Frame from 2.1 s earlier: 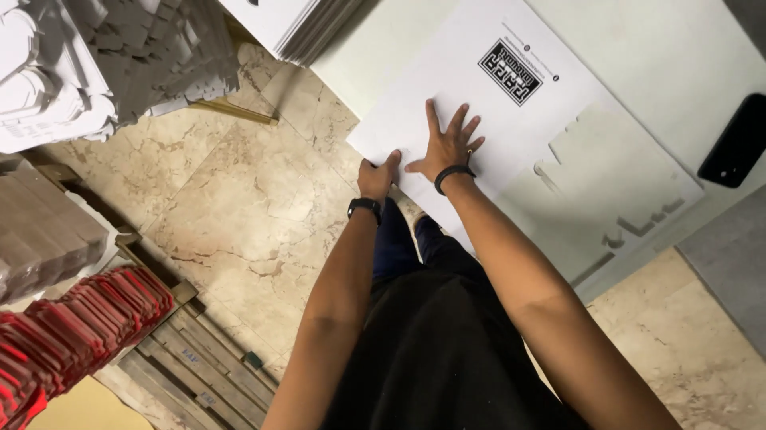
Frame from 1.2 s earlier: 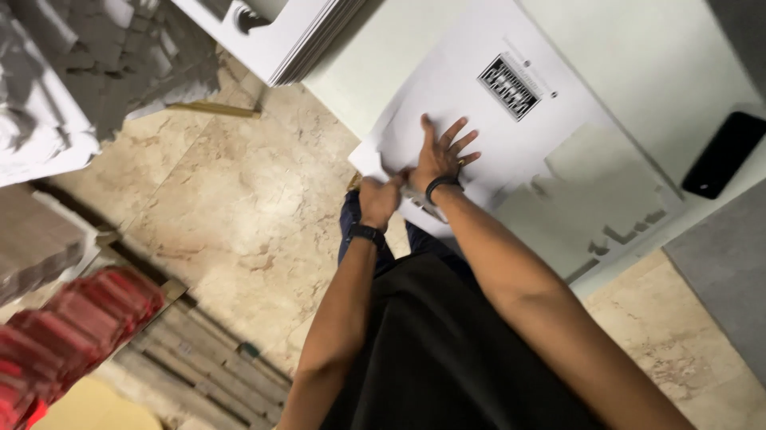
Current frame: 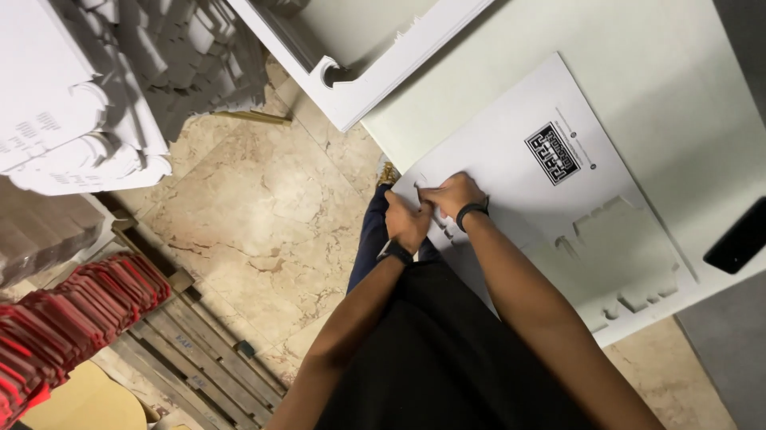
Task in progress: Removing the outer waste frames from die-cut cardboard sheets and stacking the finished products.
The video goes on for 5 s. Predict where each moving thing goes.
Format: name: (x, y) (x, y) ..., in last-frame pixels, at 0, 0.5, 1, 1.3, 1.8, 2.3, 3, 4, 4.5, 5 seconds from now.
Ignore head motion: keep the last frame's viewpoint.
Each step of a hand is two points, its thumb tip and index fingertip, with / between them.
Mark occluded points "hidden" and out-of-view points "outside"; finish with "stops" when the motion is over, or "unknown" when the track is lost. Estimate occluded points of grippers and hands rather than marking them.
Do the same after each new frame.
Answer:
white cardboard waste frame: (541, 235) (529, 153) (534, 119) (567, 205) (563, 236) (566, 230) (559, 232) (549, 244) (537, 240) (549, 245)
white box blank with black logo: (503, 185) (500, 168) (521, 140) (520, 187) (517, 184) (521, 177) (513, 178) (519, 196) (515, 196) (512, 194)
left hand: (424, 203)/(399, 195) (422, 180)/(424, 166) (438, 180)/(432, 166) (431, 155)/(421, 149) (425, 199)/(411, 180) (429, 193)/(409, 187) (430, 196)/(405, 185) (487, 269)/(549, 241) (487, 272)/(542, 240) (486, 268)/(540, 236)

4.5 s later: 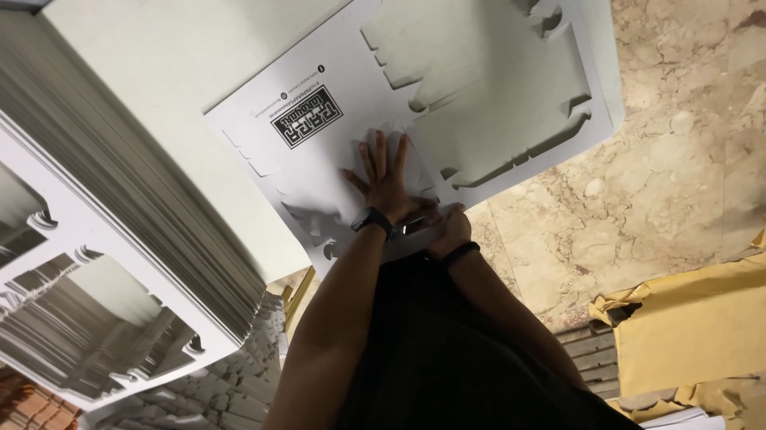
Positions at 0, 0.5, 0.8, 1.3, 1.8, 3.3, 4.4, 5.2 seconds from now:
white box blank with black logo: (341, 165) (340, 165) (339, 159) (346, 159) (351, 150) (356, 160) (363, 161) (355, 165)
left hand: (427, 205)/(403, 136) (422, 204)/(398, 138) (426, 204)/(398, 136) (407, 191)/(391, 151) (274, 164)/(259, 163) (295, 178)/(271, 170) (302, 129)/(266, 85) (264, 130)/(260, 126)
right hand: (455, 204)/(442, 207) (422, 198)/(447, 203) (420, 205)/(445, 194) (458, 205)/(460, 208) (513, 204)/(521, 193) (369, 67)/(406, 49) (370, 73)/(403, 48) (383, 70)/(400, 51)

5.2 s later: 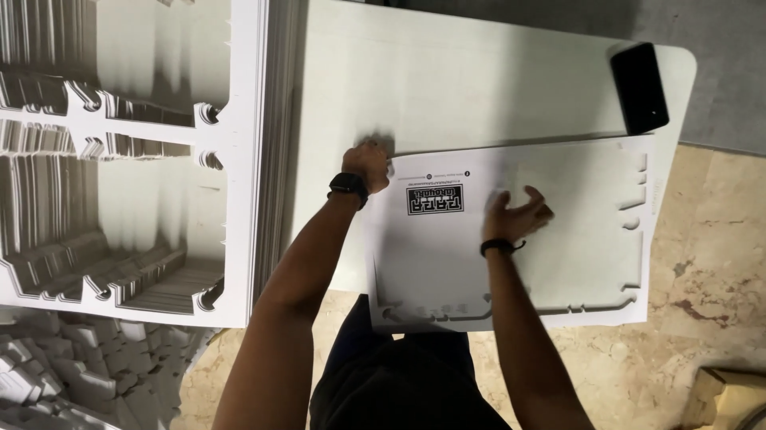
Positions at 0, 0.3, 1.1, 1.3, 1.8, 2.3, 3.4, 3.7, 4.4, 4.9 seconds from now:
white cardboard waste frame: (497, 229) (506, 233) (503, 226) (502, 232) (510, 230) (515, 224) (489, 210) (493, 223) (509, 213) (512, 224)
white box blank with black logo: (433, 239) (439, 242) (434, 236) (436, 242) (440, 240) (445, 233) (432, 225) (427, 223) (429, 225) (434, 228)
left hand: (386, 173)/(382, 168) (382, 172)/(377, 170) (376, 180)/(363, 179) (384, 197)/(377, 176) (384, 170)/(370, 165) (367, 162)/(354, 154) (463, 200)/(421, 148) (490, 197)/(435, 150) (494, 194)/(458, 147) (494, 189)/(458, 145)
right hand: (497, 191)/(515, 188) (393, 175)/(390, 193) (378, 187)/(385, 194) (389, 196)/(395, 205) (458, 189)/(462, 203) (438, 151)/(439, 137) (454, 142)/(452, 132) (453, 145)/(451, 137) (496, 164)/(506, 152) (497, 189)/(500, 177)

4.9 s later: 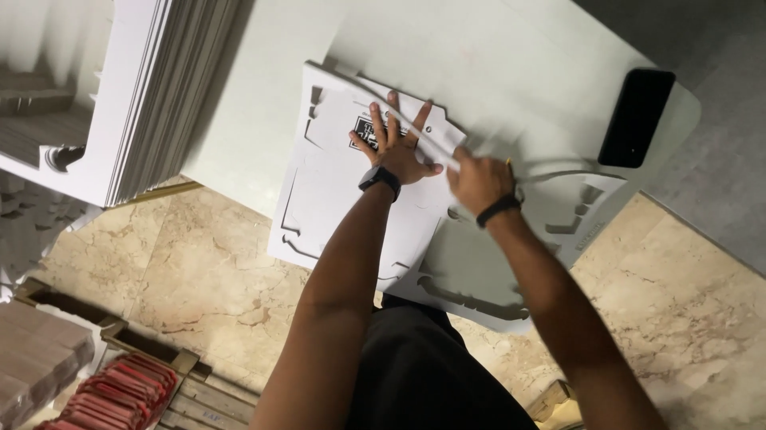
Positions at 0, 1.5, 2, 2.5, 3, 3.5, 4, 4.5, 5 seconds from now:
white cardboard waste frame: (445, 213) (445, 200) (440, 203) (441, 207) (454, 212) (447, 199) (444, 204) (423, 194) (415, 193)
white box blank with black logo: (365, 185) (364, 181) (366, 182) (369, 185) (372, 183) (374, 177) (385, 182) (357, 169) (343, 163)
left hand: (443, 170)/(426, 106) (430, 203)/(399, 138) (429, 204)/(393, 135) (427, 204)/(399, 136) (425, 197)/(404, 132) (317, 159)/(285, 131) (332, 162)/(326, 141) (297, 144)/(294, 134) (289, 141)/(285, 137)
right hand: (446, 170)/(456, 160) (445, 190)/(456, 185) (443, 193)/(449, 193) (428, 198)/(448, 199) (435, 216)/(472, 237) (429, 192)/(452, 191) (381, 182)/(386, 182) (297, 119)/(301, 143) (275, 141)/(285, 160)

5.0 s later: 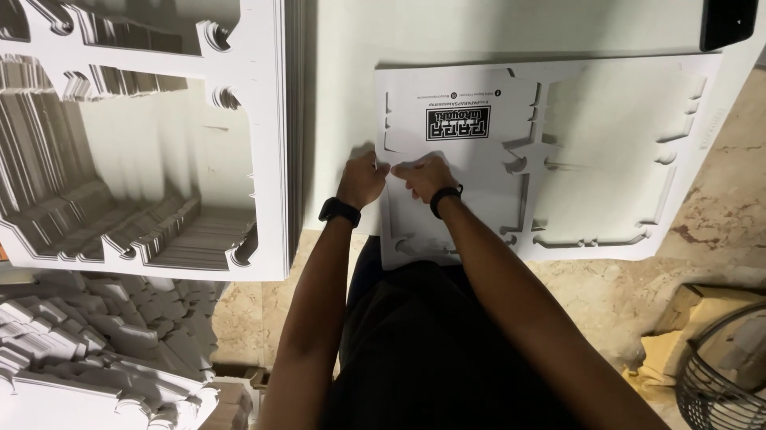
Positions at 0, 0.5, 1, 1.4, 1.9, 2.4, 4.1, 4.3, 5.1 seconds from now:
white cardboard waste frame: (535, 164) (538, 164) (547, 163) (545, 161) (553, 167) (611, 194) outside outside outside
white box blank with black logo: (458, 165) (457, 165) (459, 165) (454, 148) stops
left hand: (387, 165)/(378, 163) (393, 174)/(379, 172) (403, 188)/(389, 172) (393, 185)/(394, 133) (423, 218)/(435, 174) (546, 317)/(590, 285) outside outside (63, 367)/outside
right hand: (395, 171)/(406, 184) (401, 172)/(406, 189) (413, 192)/(417, 204) (453, 199)/(453, 188) (665, 172)/(676, 132) (675, 172)/(678, 140) unknown

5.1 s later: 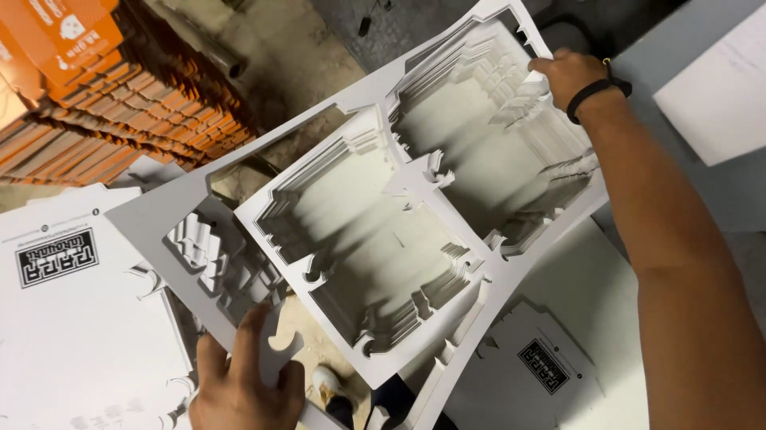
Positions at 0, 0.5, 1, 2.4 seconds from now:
left hand: (287, 369)/(260, 306) (306, 297)/(289, 256) (330, 283)/(301, 257) outside
right hand: (571, 83)/(534, 72) (548, 110)/(528, 75) (571, 89)/(530, 64) outside

